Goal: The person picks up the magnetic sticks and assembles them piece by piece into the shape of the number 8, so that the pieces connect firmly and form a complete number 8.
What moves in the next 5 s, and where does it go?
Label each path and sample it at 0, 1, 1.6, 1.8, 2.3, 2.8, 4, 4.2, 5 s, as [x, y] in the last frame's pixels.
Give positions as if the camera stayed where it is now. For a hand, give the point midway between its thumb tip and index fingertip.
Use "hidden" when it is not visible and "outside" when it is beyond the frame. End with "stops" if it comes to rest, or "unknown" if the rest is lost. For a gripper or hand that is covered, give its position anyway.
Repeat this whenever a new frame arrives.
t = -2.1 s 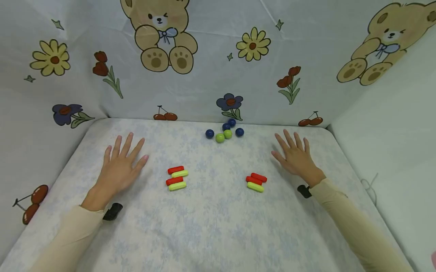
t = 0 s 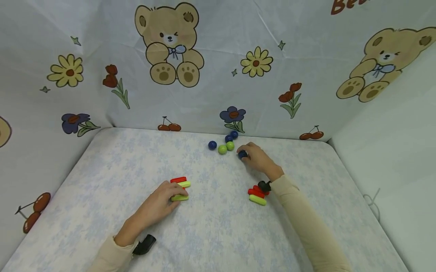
blue magnetic ball: [243, 154] [237, 173] stops
yellow-green magnetic stick: [180, 198] [187, 199] [205, 188] [210, 184] [222, 174] stops
left hand: [185, 201] [194, 201] [213, 189] [219, 186] [230, 176] [230, 177] [228, 174] [224, 165] [217, 148]
right hand: [242, 157] [237, 176] stops

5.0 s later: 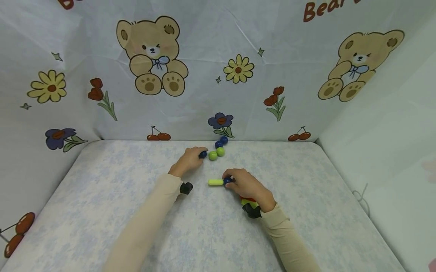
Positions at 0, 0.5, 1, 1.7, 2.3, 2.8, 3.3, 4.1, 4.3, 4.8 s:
blue magnetic ball: [202, 154] [196, 163] [200, 172] [204, 180] stops
red magnetic stick: [169, 188] [169, 188] [169, 188] [169, 188] [169, 188] [169, 188] [169, 188] [172, 184] [173, 181] [176, 180]
left hand: [207, 155] [201, 165] [207, 175] [210, 182] [209, 182] [194, 179] [176, 189] [178, 186] [178, 183] [183, 182]

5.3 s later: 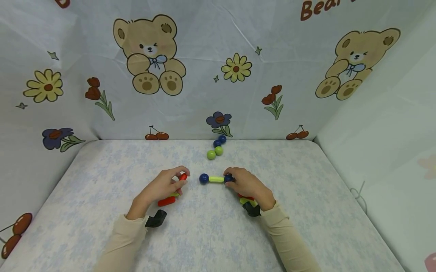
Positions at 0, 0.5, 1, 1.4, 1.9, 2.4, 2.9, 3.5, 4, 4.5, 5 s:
red magnetic stick: [183, 178] [196, 190] [201, 192] stops
green magnetic ball: [211, 155] [211, 155] [211, 155] [211, 155] [211, 155] [211, 155] [211, 155] [211, 155] [213, 160] [219, 159] [215, 170]
left hand: [190, 181] [203, 188] [208, 190] stops
right hand: [227, 181] [229, 180] [229, 180] [229, 179] [228, 180] [228, 179] [222, 164] [211, 156] [215, 161] [218, 161] [214, 173]

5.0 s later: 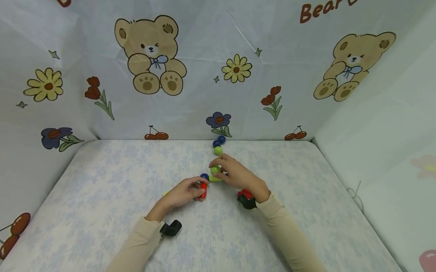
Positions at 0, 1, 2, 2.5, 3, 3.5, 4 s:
green magnetic ball: [215, 170] [208, 198] stops
yellow-green magnetic stick: [247, 201] [247, 201] [247, 201] [247, 201] [246, 204] [240, 203] [225, 199]
left hand: [209, 188] [207, 186] [209, 188] [209, 188] [210, 198] [211, 203] [214, 205]
right hand: [214, 173] [207, 201] [222, 200] [246, 200] [248, 207] [240, 205] [227, 201]

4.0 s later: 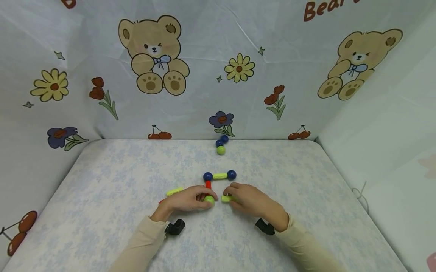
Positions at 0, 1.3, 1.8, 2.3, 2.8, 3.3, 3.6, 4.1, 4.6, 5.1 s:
green magnetic ball: [221, 150] [221, 150] [221, 150] [221, 150] [221, 150] [224, 155] [228, 153] [227, 164] [235, 187] [236, 196]
right hand: [230, 201] [225, 198] [229, 186] [231, 164] [223, 151] [224, 156] [226, 155] [226, 167] [233, 191] [234, 201]

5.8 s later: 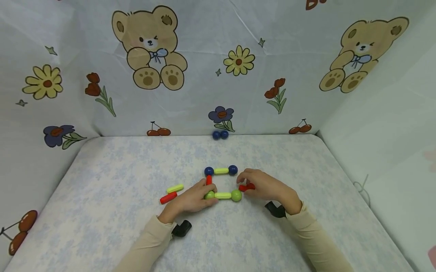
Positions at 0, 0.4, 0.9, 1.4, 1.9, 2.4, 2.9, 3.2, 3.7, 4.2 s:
red magnetic stick: [246, 188] [245, 188] [243, 183] [241, 175] [236, 180] stops
left hand: [219, 200] [219, 200] [219, 200] [219, 200] [219, 200] [219, 200] [219, 200] [219, 200] [220, 199] [218, 188]
right hand: [243, 190] [245, 189] [242, 185] [239, 177] [237, 176] [237, 173] [237, 172] [236, 172] [237, 174] [232, 184]

